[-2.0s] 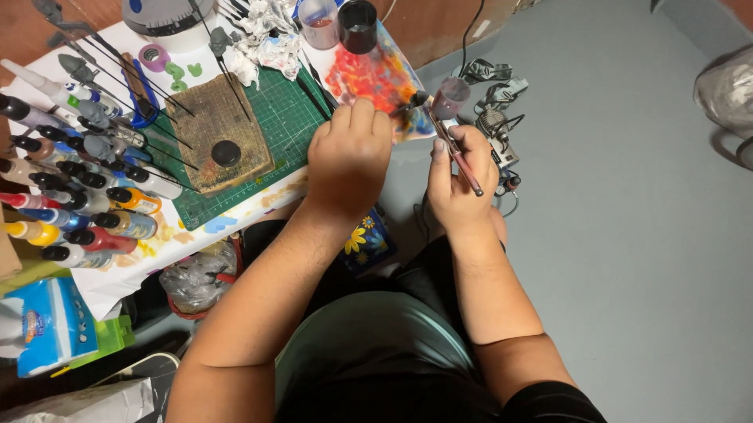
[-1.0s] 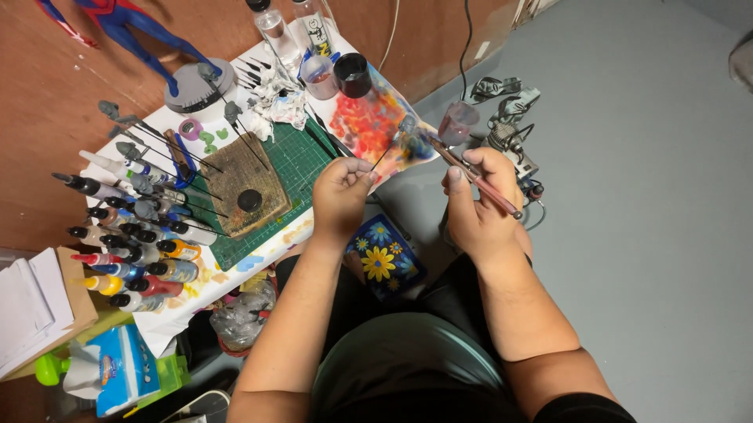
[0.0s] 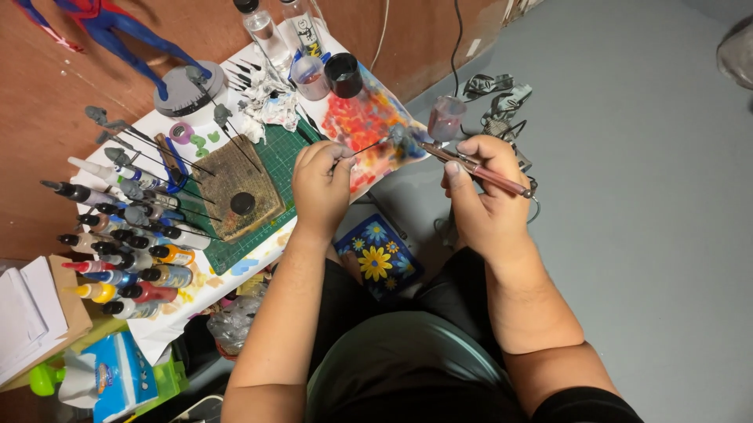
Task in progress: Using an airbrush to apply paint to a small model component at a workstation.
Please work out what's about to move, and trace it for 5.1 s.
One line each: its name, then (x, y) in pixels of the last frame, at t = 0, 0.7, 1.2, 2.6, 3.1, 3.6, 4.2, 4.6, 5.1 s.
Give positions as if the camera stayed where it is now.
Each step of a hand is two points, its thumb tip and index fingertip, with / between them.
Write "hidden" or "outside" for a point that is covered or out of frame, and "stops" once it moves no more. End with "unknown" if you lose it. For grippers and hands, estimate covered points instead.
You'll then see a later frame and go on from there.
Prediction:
airbrush with red handle and paint cup: (466, 163) (465, 162) (466, 164) (454, 172) (443, 171) (438, 171) (429, 170) (432, 169) (429, 177)
small grey model part on a stick: (397, 135) (394, 142) (391, 140) (383, 120) (377, 119) (376, 122) stops
left hand: (351, 157)/(351, 155) (352, 158)/(352, 158) (354, 160)/(353, 159) (384, 180)/(379, 175) (398, 190)/(393, 187) (401, 191)/(400, 192) (401, 189)/(400, 192) (401, 190)/(401, 194) (404, 189)/(396, 190)
right hand: (457, 162)/(465, 150) (453, 162)/(461, 150) (455, 162)/(462, 149) (439, 163)/(456, 152) (429, 167)/(442, 158) (425, 165)/(438, 155) (422, 168)/(431, 158) (420, 163)/(433, 154) (419, 171)/(429, 162)

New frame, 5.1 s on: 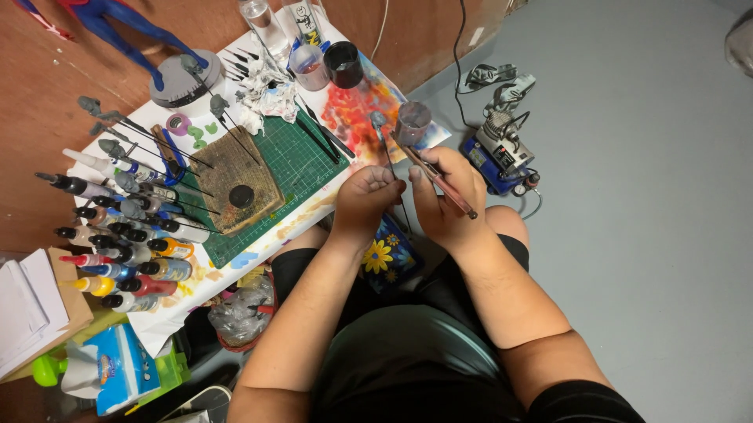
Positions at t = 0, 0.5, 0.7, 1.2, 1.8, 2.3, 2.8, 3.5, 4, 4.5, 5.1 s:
airbrush with red handle and paint cup: (428, 172) (433, 170) (436, 174) (464, 186) (437, 201) (429, 199) (433, 201) (427, 212) (423, 216) (415, 220) (412, 223)
small grey model part on a stick: (378, 120) (375, 122) (378, 122) (355, 140) (345, 160) (339, 158) (233, 192) (145, 66) (161, 78) (174, 72) (168, 68)
left hand: (403, 183)/(395, 184) (399, 181)/(392, 181) (395, 180)/(388, 179) (381, 184)/(375, 178) (371, 187)/(365, 184) (369, 187)/(361, 185) (267, 194)/(269, 200) (199, 105)/(202, 111) (214, 115)/(212, 121) (232, 121)/(233, 124) (231, 121)/(235, 123)
right hand: (419, 166)/(429, 157) (422, 163)/(431, 153) (421, 167)/(432, 156) (456, 182)/(466, 165) (423, 198)/(419, 187) (420, 197)/(404, 186) (427, 207)/(417, 199) (419, 219)/(410, 213) (413, 220)/(404, 216) (405, 223)/(396, 220) (405, 228)/(393, 225)

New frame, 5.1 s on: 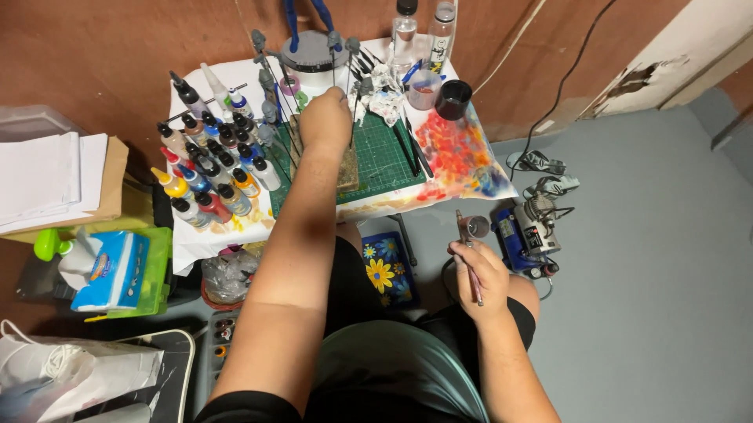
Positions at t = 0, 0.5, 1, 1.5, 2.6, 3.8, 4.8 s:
airbrush with red handle and paint cup: (468, 253) (470, 252) (490, 253) (504, 252) (525, 210) (494, 200) (521, 206)
rounded grey model part on a stick: (352, 46) (329, 27) (425, 114) (470, 162) (478, 162) (467, 154) (472, 163)
left hand: (344, 102)/(343, 105) (334, 93)/(332, 92) (403, 193)/(403, 187) (427, 216)/(428, 216) (429, 209)/(427, 208) (420, 204)/(420, 207) (422, 208)/(420, 208)
right hand: (460, 254)/(451, 246) (461, 254)/(454, 245) (480, 259)/(477, 244) (491, 249)/(488, 238) (518, 204)/(527, 198) (484, 198)/(489, 192) (515, 205)/(524, 196)

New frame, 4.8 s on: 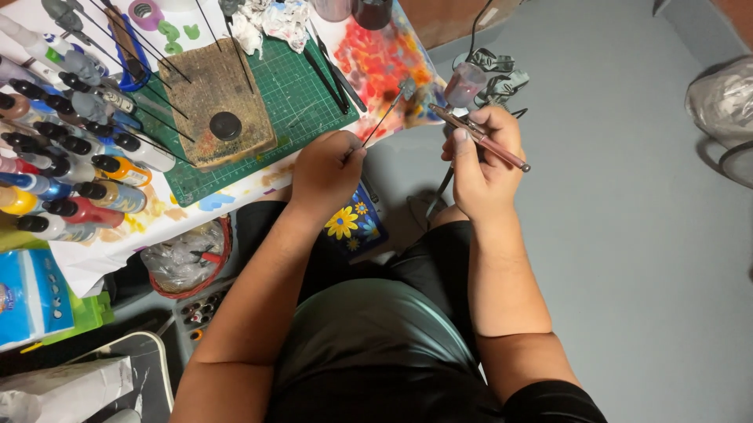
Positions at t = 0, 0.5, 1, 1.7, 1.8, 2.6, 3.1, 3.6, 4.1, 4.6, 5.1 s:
airbrush with red handle and paint cup: (473, 132) (466, 132) (469, 131) (469, 127) (465, 127) (467, 136) (485, 118) (483, 121) (473, 128) (464, 134) (462, 140)
right hand: (466, 131)/(476, 118) (460, 131)/(469, 121) (463, 127)/(472, 118) (464, 125)/(475, 114) (461, 126)/(470, 115) (460, 133)/(470, 123) (473, 114)/(482, 102) (471, 117)/(480, 105) (463, 127)/(472, 116) (458, 131)/(465, 122) (451, 136)/(460, 127)

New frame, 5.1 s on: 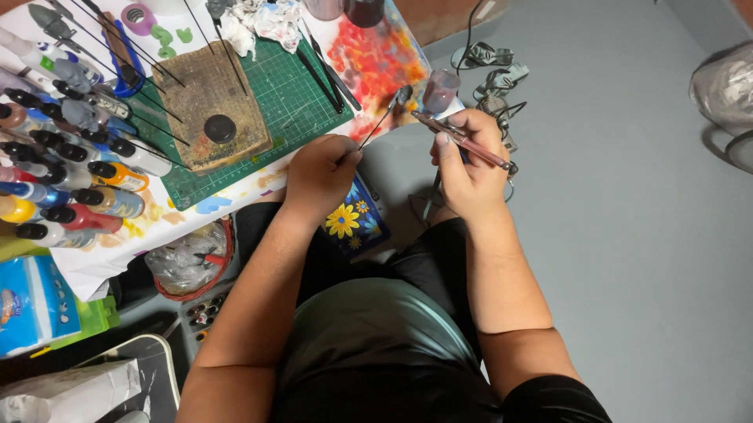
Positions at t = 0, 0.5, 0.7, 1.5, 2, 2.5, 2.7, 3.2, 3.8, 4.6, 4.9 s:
airbrush with red handle and paint cup: (456, 136) (469, 132) (471, 127) (463, 133) (463, 133) (460, 138) (463, 136) (478, 125) (484, 128) (493, 116) (489, 118)
rounded grey model part on a stick: (404, 95) (403, 95) (403, 96) (403, 97) (403, 97) (404, 97) (405, 98) (407, 104) (410, 107) stops
right hand: (446, 132)/(454, 123) (459, 128)/(468, 116) (460, 124)/(469, 112) (453, 130)/(463, 120) (456, 130)/(465, 118) (450, 134)/(460, 124) (455, 134)/(464, 122) (468, 123)/(477, 110) (476, 127)/(487, 108) (477, 115)/(485, 99) (474, 117)/(480, 104)

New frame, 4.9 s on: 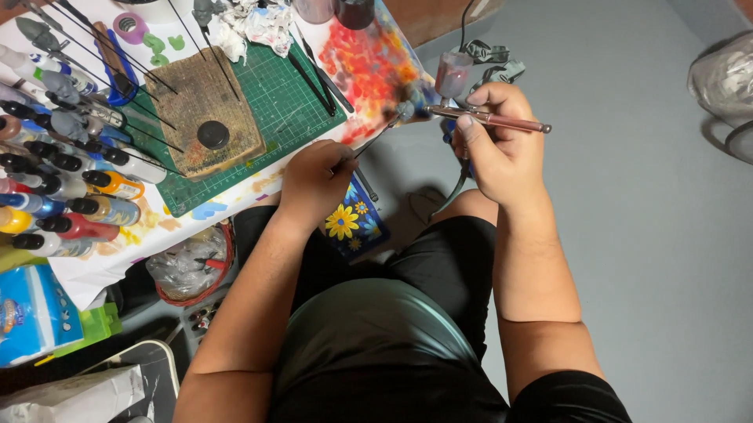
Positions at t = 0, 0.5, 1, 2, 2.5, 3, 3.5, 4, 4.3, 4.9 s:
airbrush with red handle and paint cup: (480, 116) (476, 118) (469, 121) (464, 134) (468, 132) (467, 134) (464, 136) (459, 138) stops
right hand: (464, 116)/(471, 103) (461, 119)/(467, 106) (455, 122)/(462, 109) (454, 133)/(462, 121) (457, 130)/(465, 118) (458, 132)/(466, 120) (455, 134)/(463, 123) (449, 137)/(457, 126) stops

